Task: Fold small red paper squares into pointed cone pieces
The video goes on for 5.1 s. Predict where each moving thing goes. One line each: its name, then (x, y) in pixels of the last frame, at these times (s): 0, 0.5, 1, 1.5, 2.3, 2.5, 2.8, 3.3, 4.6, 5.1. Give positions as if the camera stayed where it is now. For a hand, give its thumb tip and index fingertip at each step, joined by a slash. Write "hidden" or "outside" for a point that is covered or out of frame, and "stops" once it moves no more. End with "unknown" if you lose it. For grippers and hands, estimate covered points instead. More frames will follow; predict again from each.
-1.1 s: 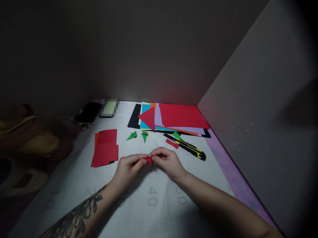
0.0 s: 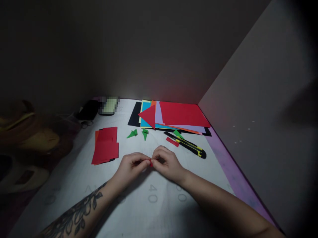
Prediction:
folded red paper cone: (151, 163) (149, 160) (147, 160) (150, 162) (150, 157) (149, 158) (146, 154) (148, 160) (152, 151) (150, 136)
left hand: (150, 162)/(152, 164) (147, 157)/(148, 161) (145, 155)/(145, 160) (148, 158)/(147, 161) (151, 159)/(144, 151) (149, 156)/(143, 152) (143, 151)/(137, 149) (148, 159)/(145, 156) (149, 160)/(148, 151) (142, 158)/(142, 148)
right hand: (153, 161)/(153, 164) (153, 159)/(150, 158) (152, 159)/(151, 158) (151, 160)/(152, 153) (155, 154)/(159, 149) (152, 157)/(156, 150) (150, 159)/(154, 152) (150, 158)/(151, 162) (155, 148)/(158, 154) (154, 134)/(154, 136)

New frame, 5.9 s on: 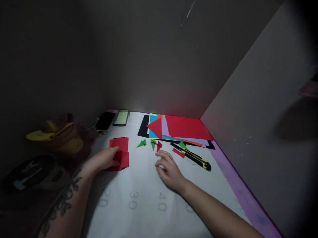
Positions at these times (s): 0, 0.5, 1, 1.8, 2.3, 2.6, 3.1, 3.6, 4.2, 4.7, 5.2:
small red paper square: (121, 160) (155, 166) (155, 165) (158, 165) (158, 166) (158, 167) (157, 167) (159, 162) (159, 164) stops
left hand: (117, 162)/(118, 157) (154, 162)/(150, 163) (155, 166)/(152, 167) (154, 167)/(152, 171) (155, 168)/(152, 172) (155, 168)/(152, 173) (153, 167)/(151, 171) (154, 163)/(152, 167) (154, 164)/(150, 169) (153, 163)/(146, 165) (154, 169)/(154, 163)
right hand: (160, 167)/(156, 168) (164, 169)/(157, 165) (160, 165)/(162, 165) (161, 164)/(164, 164) (162, 164)/(165, 166) (162, 164)/(165, 166) (161, 165)/(164, 160) (165, 160)/(170, 157) (165, 162)/(171, 160) (165, 163)/(171, 161) (165, 161)/(170, 156)

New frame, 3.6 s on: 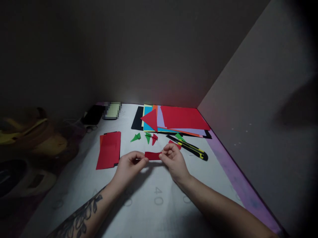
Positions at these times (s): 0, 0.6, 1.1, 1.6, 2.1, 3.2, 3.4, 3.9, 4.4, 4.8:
left hand: (148, 159)/(145, 162) (147, 160)/(143, 165) (147, 159)/(139, 161) (148, 164)/(149, 158) (150, 162)/(148, 158) (152, 163)/(145, 146) (150, 162)/(145, 146) (144, 157)/(136, 138) (148, 161)/(144, 146) (151, 163)/(146, 151)
right hand: (160, 154)/(165, 150) (159, 156)/(166, 154) (160, 157)/(166, 154) (160, 155)/(165, 150) (150, 161)/(150, 157) (155, 160)/(157, 163) (155, 162)/(157, 165) (157, 159)/(159, 161) (154, 158)/(155, 157) (152, 160)/(153, 161)

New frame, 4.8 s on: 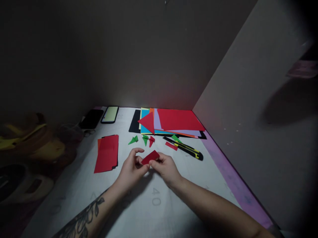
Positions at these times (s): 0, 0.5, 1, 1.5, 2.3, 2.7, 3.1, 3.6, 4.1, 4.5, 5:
small red paper square: (150, 158) (147, 157) (148, 161) (152, 166) (145, 159) (148, 159) stops
left hand: (148, 165)/(143, 153) (147, 164)/(143, 154) (140, 163)/(143, 154) (152, 174)/(149, 156) (145, 163)/(142, 150) (140, 169)/(151, 165) (142, 173)/(151, 170) (145, 175)/(149, 172) (145, 174)/(151, 166) (145, 176)/(151, 166) (145, 178)/(150, 169)
right hand: (150, 161)/(151, 162) (163, 148)/(165, 152) (155, 158)/(157, 155) (156, 163)/(156, 157) (150, 167)/(146, 167) (154, 164)/(150, 168) (154, 161)/(153, 163) (153, 158)/(153, 161) stops

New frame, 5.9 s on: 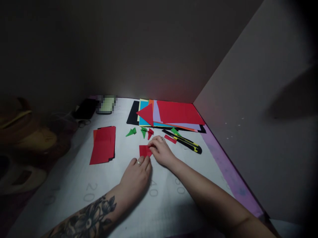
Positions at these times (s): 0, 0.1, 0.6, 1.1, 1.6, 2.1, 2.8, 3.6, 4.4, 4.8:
left hand: (144, 170)/(151, 161) (145, 169)/(150, 161) (143, 170)/(150, 160) (139, 171)/(148, 160) (138, 157)/(145, 153) (139, 164)/(142, 163) (141, 166)/(143, 166) (141, 168)/(147, 161) stops
right hand: (151, 148)/(148, 148) (151, 150)/(148, 145) (151, 154)/(151, 144) (151, 152)/(153, 145) (161, 148)/(154, 148) (158, 158)/(148, 161) (151, 151)/(150, 153) (150, 151)/(149, 154) (149, 154)/(150, 149) (158, 148)/(156, 143)

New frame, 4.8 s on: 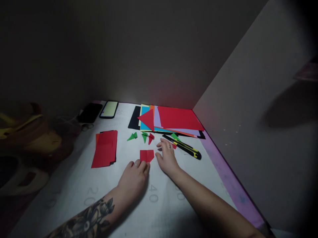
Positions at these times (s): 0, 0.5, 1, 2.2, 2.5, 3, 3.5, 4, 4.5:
left hand: (142, 173)/(148, 165) (142, 174)/(148, 165) (141, 173)/(148, 165) (139, 161)/(145, 158) (141, 162)/(143, 162) (141, 161)/(142, 163) (142, 157)/(141, 162) stops
right hand: (159, 153)/(157, 147) (158, 165)/(150, 160) (159, 166)/(149, 160) (158, 170)/(147, 166) (158, 171)/(146, 164) (158, 171)/(146, 165) (158, 170)/(145, 164) (158, 170)/(144, 165) (157, 170)/(145, 167)

